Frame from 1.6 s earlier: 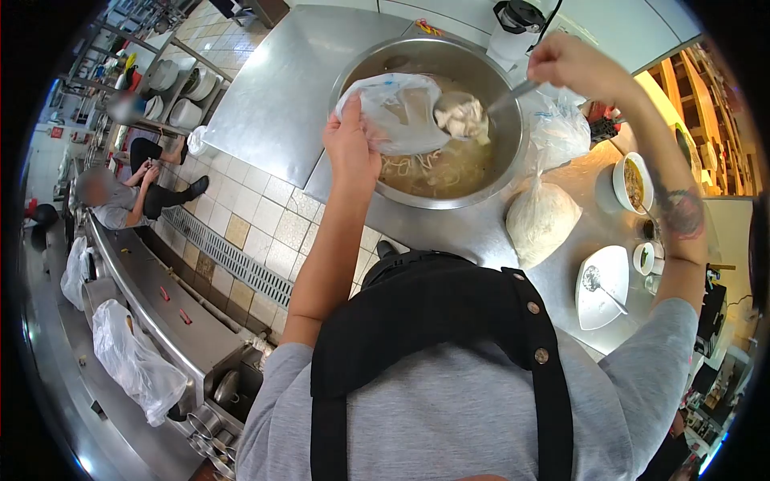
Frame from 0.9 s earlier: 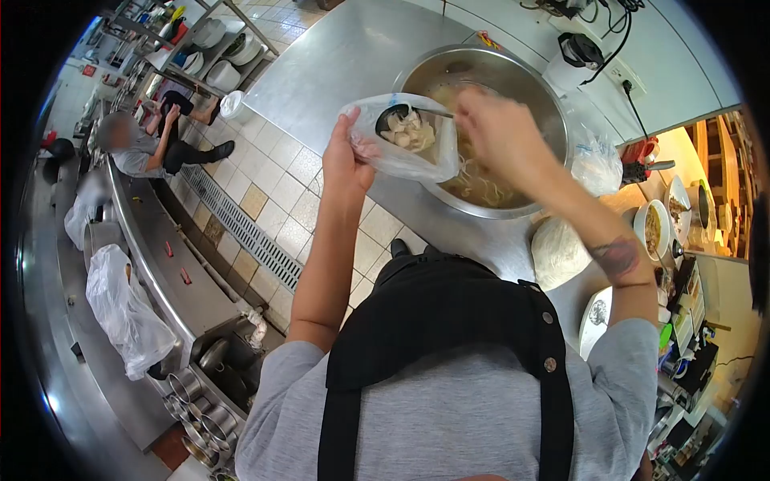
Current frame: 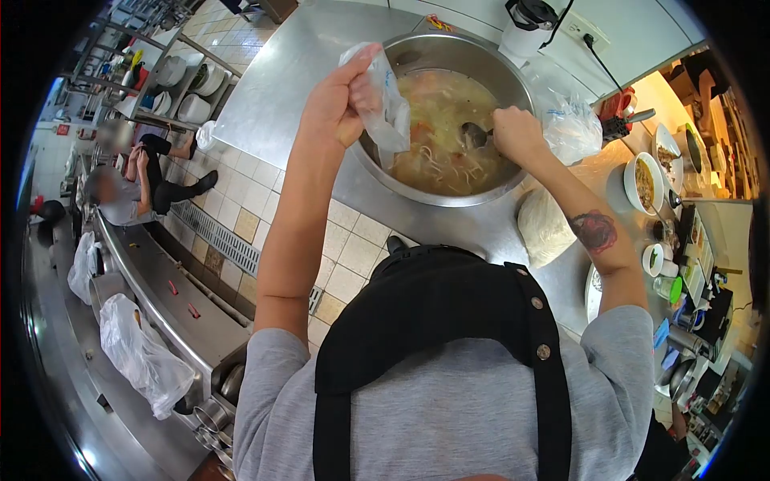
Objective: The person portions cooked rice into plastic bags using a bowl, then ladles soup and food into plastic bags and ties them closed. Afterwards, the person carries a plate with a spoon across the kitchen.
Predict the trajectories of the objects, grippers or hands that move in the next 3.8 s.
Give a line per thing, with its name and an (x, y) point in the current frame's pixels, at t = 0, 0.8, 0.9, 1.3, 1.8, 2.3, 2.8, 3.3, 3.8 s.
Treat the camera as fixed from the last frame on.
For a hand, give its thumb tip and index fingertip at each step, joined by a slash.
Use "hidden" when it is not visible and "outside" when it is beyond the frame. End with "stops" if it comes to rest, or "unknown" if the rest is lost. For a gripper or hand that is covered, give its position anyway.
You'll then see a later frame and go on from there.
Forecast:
clear zip bag of soup: (381, 103) (428, 105) (425, 95) (409, 86) (406, 82) (414, 90) (434, 92) (405, 78) (425, 90)
metal ladle: (474, 135) (448, 81) (445, 78) (492, 70) (474, 168) (483, 114) (453, 56) (487, 114) (480, 113)
left hand: (367, 56)/(378, 50) (441, 42)/(424, 35) (425, 36)/(409, 30) (409, 35)/(398, 27) (390, 31)/(374, 29) (423, 41)/(415, 14) (424, 15)/(410, 10) (403, 22)/(393, 14) (422, 40)/(414, 15)
right hand: (502, 124)/(505, 125) (496, 59)/(497, 50) (486, 85)/(480, 69) (540, 77)/(540, 72) (510, 144)/(512, 141) (548, 76)/(549, 75) (501, 81)/(496, 68) (514, 106)/(515, 103) (529, 89)/(533, 86)

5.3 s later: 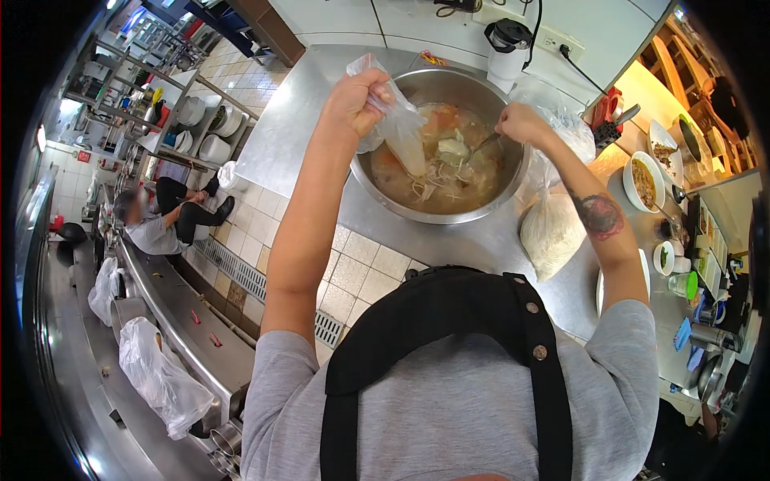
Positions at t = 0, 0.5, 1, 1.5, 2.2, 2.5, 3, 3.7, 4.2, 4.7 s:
clear zip bag of soup: (397, 120) (423, 132) (408, 121) (399, 121) (428, 132) (425, 126) (397, 119) (408, 124) (424, 129) (402, 119)
metal ladle: (458, 156) (433, 100) (479, 149) (466, 193) (430, 99) (431, 72) (477, 151) (465, 146) (432, 92) (479, 143)
left hand: (385, 74)/(374, 70) (416, 70)/(402, 69) (398, 68)/(383, 69) (380, 70)/(368, 69) (425, 80)/(414, 63) (413, 74)/(404, 66) (383, 65)/(371, 64) (398, 76)/(388, 77) (409, 71)/(401, 59) (387, 66)/(373, 68)
right hand: (501, 129)/(505, 129) (459, 106)/(460, 96) (493, 145)/(493, 146) (503, 157)/(505, 153) (461, 80)/(465, 72) (493, 80)/(493, 71) (495, 154)/(496, 153) (507, 99)/(510, 96) (479, 108)/(476, 99) (494, 143)/(494, 141)

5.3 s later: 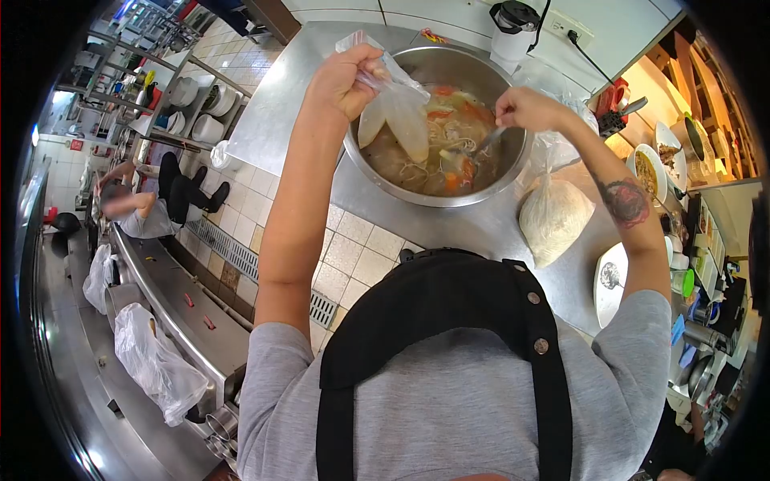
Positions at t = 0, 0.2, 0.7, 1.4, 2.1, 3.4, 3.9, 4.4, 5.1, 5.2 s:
metal ladle: (461, 162) (471, 127) (485, 133) (455, 136) (461, 142) (477, 138) (466, 163) (468, 170) (485, 136) (485, 147)
left hand: (377, 48)/(364, 51) (386, 49)/(380, 35) (389, 50)/(381, 35) (382, 48)/(375, 35) (377, 55)/(372, 41) (380, 47)/(374, 33) (377, 47)/(372, 35) (372, 49)/(357, 50) stops
right hand: (502, 123)/(505, 121) (514, 90)/(518, 87) (512, 100)/(514, 93) (472, 127)/(474, 129) (509, 104)/(512, 101) (494, 123)/(495, 124) (494, 139)/(493, 138) (491, 141)/(495, 140) (499, 129)/(502, 130) (500, 138)/(502, 136)

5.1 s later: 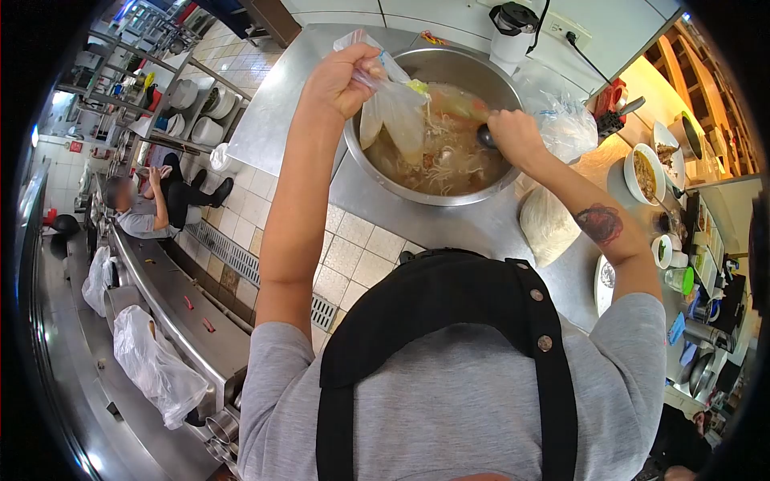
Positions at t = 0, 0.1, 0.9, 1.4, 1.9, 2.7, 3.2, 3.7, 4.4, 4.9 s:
clear zip bag of soup: (395, 105) (395, 104) (405, 108) (417, 110) (391, 101) (391, 106) (388, 95) (390, 98) (389, 101) (403, 109)
metal ladle: (486, 136) (486, 147) (462, 89) (482, 77) (476, 142) (471, 145) (444, 131) (448, 163) (452, 153) (477, 111)
left hand: (374, 49)/(361, 49) (374, 47)/(360, 48) (396, 56)/(391, 43) (405, 55)/(390, 53) (374, 49)/(369, 37) (374, 52)/(369, 39) (364, 37)/(350, 39) (369, 39)/(354, 41) (372, 43)/(358, 44) (394, 53)/(390, 37)
right hand: (500, 129)/(503, 130) (501, 138)/(503, 136) (512, 47)/(516, 44) (517, 64)/(520, 63) (489, 136)/(489, 134) (505, 115)/(509, 112) (468, 127)/(469, 126) (454, 155)/(458, 149) (484, 118)/(487, 117) (524, 66)/(530, 64)

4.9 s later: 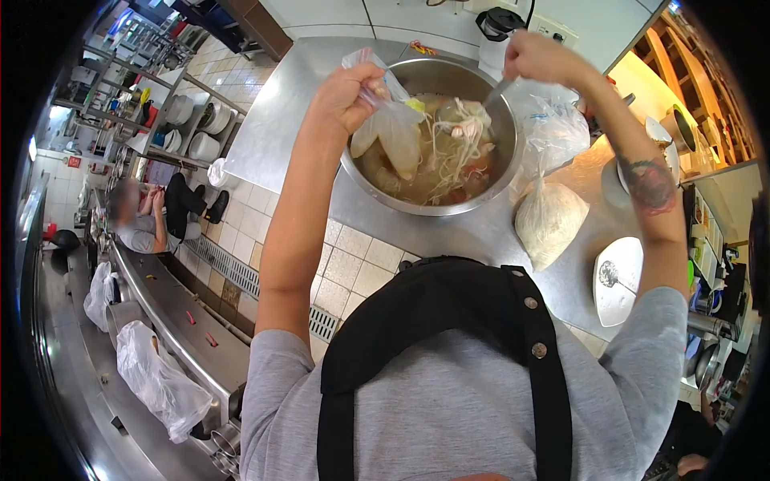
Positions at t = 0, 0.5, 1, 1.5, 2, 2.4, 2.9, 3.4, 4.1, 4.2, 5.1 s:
clear zip bag of soup: (391, 123) (431, 131) (411, 127) (402, 110) (418, 107) (421, 105) (426, 102) (425, 100) (423, 106) (426, 110) (416, 113)
metal ladle: (464, 120) (448, 68) (428, 78) (481, 131) (466, 153) (469, 126) (507, 207) (519, 183) stops
left hand: (380, 68)/(376, 52) (415, 73)/(411, 63) (398, 64)/(394, 51) (385, 56)/(381, 42) (393, 59)/(390, 46) (392, 56)/(394, 42) (396, 54)/(393, 44) (399, 51)/(403, 32) (410, 64)/(411, 42) (413, 70)/(415, 49) (408, 70)/(410, 50)
right hand: (509, 73)/(515, 70) outside (500, 85)/(500, 73) (542, 158)/(547, 159) (497, 143)/(501, 137) (526, 152)/(532, 151) (547, 248)/(546, 251) (530, 195)/(534, 193) (458, 96)/(458, 90) (443, 80)/(444, 74) (450, 101)/(439, 97)

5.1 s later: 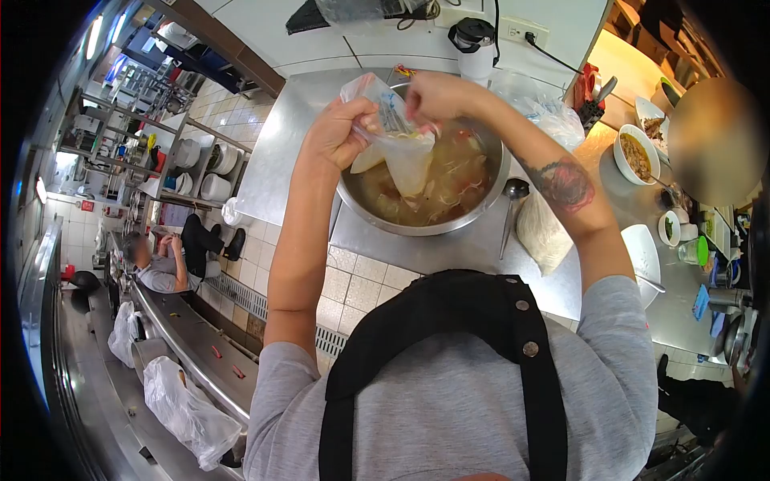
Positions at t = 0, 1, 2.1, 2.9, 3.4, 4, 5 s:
clear zip bag of soup: (395, 141) (573, 223) (611, 309) (601, 296) (588, 290) (621, 322) (621, 310)
left hand: (377, 103)/(378, 83) (575, 211)/(581, 168) (636, 283)/(635, 276) (612, 274)/(610, 266) (595, 265)/(598, 254) (643, 317)/(635, 314) (625, 288)/(627, 285)
right hand: (427, 123)/(417, 121) (663, 208)/(674, 210) (601, 300)/(620, 268) (618, 265)/(627, 255) (607, 267)/(606, 258) (673, 325)/(667, 325) (646, 298)/(653, 291)

